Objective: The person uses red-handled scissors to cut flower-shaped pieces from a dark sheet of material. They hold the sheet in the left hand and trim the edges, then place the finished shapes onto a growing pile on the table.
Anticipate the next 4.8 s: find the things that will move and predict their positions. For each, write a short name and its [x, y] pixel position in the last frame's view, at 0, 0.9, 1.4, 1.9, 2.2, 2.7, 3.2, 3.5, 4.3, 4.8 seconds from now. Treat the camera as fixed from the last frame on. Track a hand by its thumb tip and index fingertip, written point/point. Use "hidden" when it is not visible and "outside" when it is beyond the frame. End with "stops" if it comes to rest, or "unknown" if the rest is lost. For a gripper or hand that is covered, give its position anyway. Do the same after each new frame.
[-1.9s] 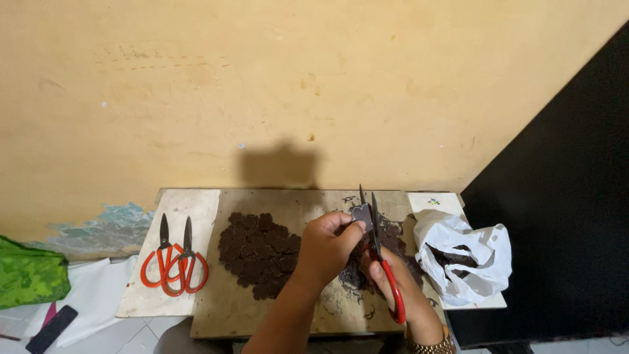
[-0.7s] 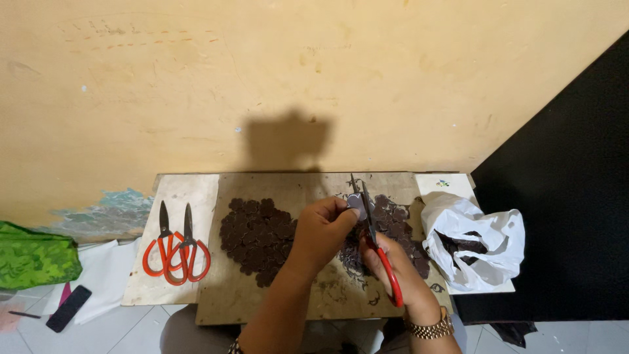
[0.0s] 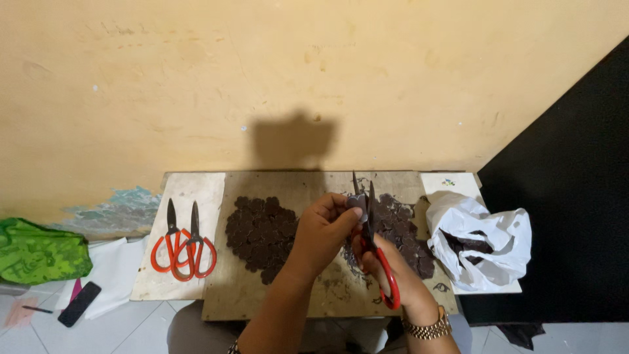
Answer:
red-handled scissors: [372, 243] [388, 273] [389, 279] [393, 292] [393, 293] [395, 297] [402, 299] [402, 298] [396, 299] [393, 313]
dark brown flower-shaped piece: [358, 206] [375, 233] [375, 244] [377, 257] [379, 260] [383, 269] [390, 267] [389, 267] [371, 261] [370, 274]
left hand: [356, 212]/[355, 210] [372, 241]/[367, 239] [378, 253]/[375, 253] [379, 264]/[376, 266] [378, 268]/[376, 269] [382, 278]/[377, 279] [389, 275]/[380, 282] [390, 279]/[382, 287] [375, 267]/[377, 269] [376, 282]/[377, 282]
right hand: [361, 255]/[360, 258] [379, 292]/[363, 273] [378, 293]/[368, 284] [386, 306]/[367, 294] [386, 309]/[368, 299] [387, 314]/[371, 302] [396, 315]/[376, 304] [397, 310]/[377, 305] [385, 306]/[376, 312] [384, 329]/[379, 332]

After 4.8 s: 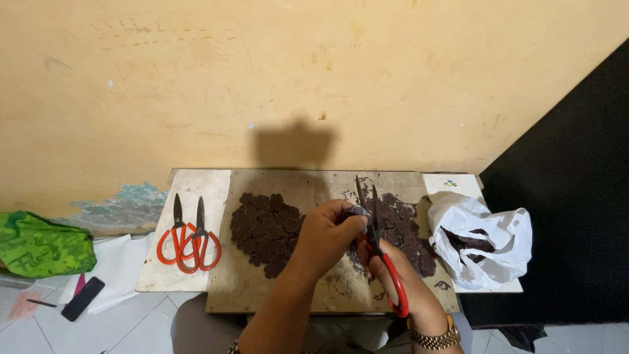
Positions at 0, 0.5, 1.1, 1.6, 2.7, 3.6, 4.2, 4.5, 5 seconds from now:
red-handled scissors: [376, 247] [375, 246] [377, 247] [376, 249] [376, 251] [375, 255] [378, 258] stops
dark brown flower-shaped piece: [357, 213] [352, 214] [352, 208] [357, 211] [355, 212] [356, 220] [363, 225] stops
left hand: [362, 219]/[363, 221] [359, 221]/[361, 222] [357, 214]/[358, 213] [360, 221]/[355, 211] [358, 221]/[347, 206] [361, 230]/[349, 214] [367, 236]/[355, 221] [367, 236]/[356, 222] [367, 235]/[361, 231]
right hand: [369, 258]/[365, 264] [365, 258]/[364, 262] [366, 256]/[365, 261] [363, 260]/[364, 264] [366, 260]/[374, 270] [365, 266]/[366, 271] [368, 272]/[366, 273] [371, 271]/[366, 275] [367, 274]/[362, 273]

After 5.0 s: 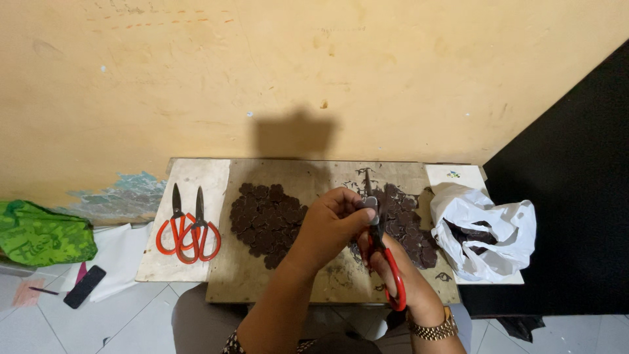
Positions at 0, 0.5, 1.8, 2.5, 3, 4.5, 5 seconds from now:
left hand: [369, 214]/[363, 210] [379, 224]/[372, 222] [363, 213]/[365, 213] [366, 218]/[365, 222] [367, 215]/[366, 217] [366, 214]/[362, 209] [364, 213]/[360, 207]
right hand: [368, 253]/[364, 253] [383, 252]/[363, 253] [372, 252]/[370, 257] [368, 256]/[364, 254] [369, 250]/[372, 262] [369, 251]/[365, 261] [375, 252]/[366, 262]

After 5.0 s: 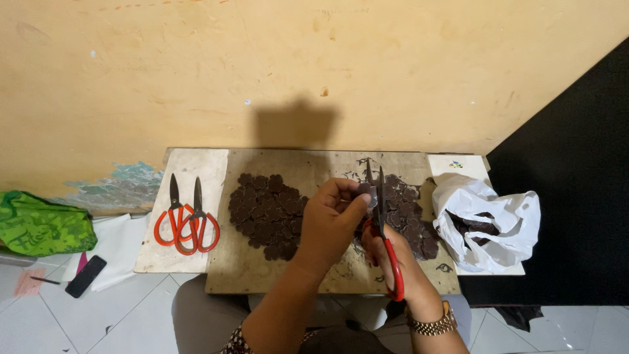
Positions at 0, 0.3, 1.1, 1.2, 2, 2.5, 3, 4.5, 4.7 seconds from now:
dark brown flower-shaped piece: [367, 194] [363, 193] [358, 200] [358, 200] [358, 202] [358, 204] [362, 205] [375, 210] [374, 211]
left hand: [366, 197]/[362, 190] [364, 199]/[355, 180] [359, 206]/[344, 184] [360, 204]/[344, 183] [361, 208]/[343, 187] [361, 209]/[343, 188] [364, 210]/[347, 191] [372, 215]/[373, 213] [373, 217]/[372, 211]
right hand: [376, 235]/[367, 246] [371, 239]/[368, 246] [366, 241]/[367, 249] [366, 242]/[367, 249] [364, 247]/[368, 249] [366, 247]/[367, 250] [369, 251]/[365, 247] [379, 260]/[361, 239] [375, 254]/[365, 244]

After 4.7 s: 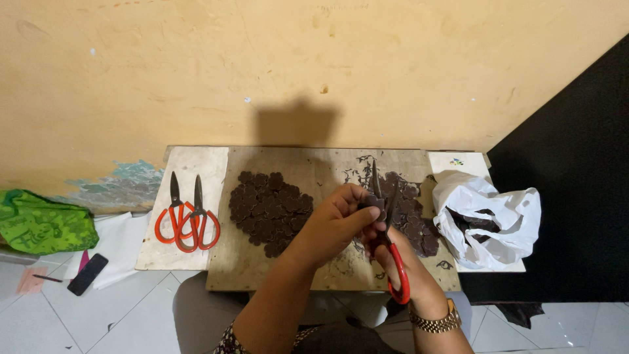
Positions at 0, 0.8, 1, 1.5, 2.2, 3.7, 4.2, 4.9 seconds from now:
red-handled scissors: [384, 235] [380, 235] [381, 235] [381, 235] [379, 238] [382, 237] [381, 234] [411, 243]
dark brown flower-shaped piece: [374, 206] [372, 211] [374, 211] [372, 210] [365, 213] [358, 209] [362, 207] hidden
left hand: [373, 211]/[371, 205] [369, 217]/[367, 214] [370, 217]/[367, 218] [369, 216]/[367, 217] [360, 217]/[363, 212] [363, 208]/[362, 208] [358, 213]/[361, 202] [284, 215]/[251, 198]
right hand: [374, 249]/[364, 239] [371, 246]/[359, 237] [369, 244]/[360, 237] [380, 245]/[361, 240] [368, 246]/[369, 253] [372, 249]/[364, 240] [366, 242]/[369, 250] [394, 250]/[395, 260]

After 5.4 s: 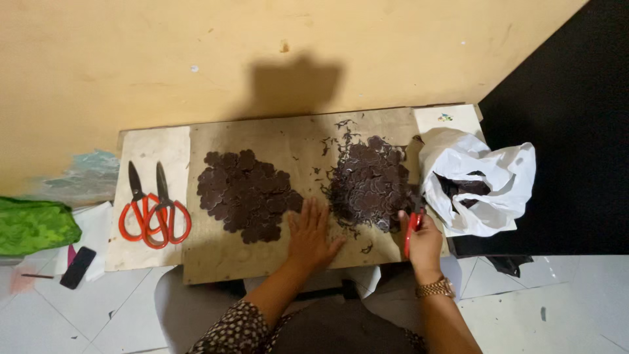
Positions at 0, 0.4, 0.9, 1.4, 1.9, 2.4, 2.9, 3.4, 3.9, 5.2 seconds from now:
red-handled scissors: [414, 206] [407, 203] [391, 192] [393, 195] [396, 199] [392, 211] [389, 212] [390, 213] [398, 214] [392, 218]
dark brown flower-shaped piece: hidden hidden hidden hidden [362, 186] [379, 165] [384, 152] [379, 155] [376, 166] [367, 172]
left hand: [345, 237]/[324, 202] [370, 210]/[345, 173] [370, 198]/[364, 174] [369, 196]/[366, 180] [368, 181]/[364, 180] [369, 157]/[377, 149] [378, 173]/[381, 135] [367, 169]/[386, 159] [359, 175]/[368, 159] [358, 184]/[348, 181]
right hand: [401, 214]/[408, 221] [395, 208]/[408, 212] [388, 205]/[400, 206] [389, 207]/[401, 206] [392, 211]/[404, 208] [387, 218]/[402, 214] [385, 222]/[399, 219] [386, 223]/[399, 220] [386, 218]/[401, 215] [362, 233]/[365, 208]

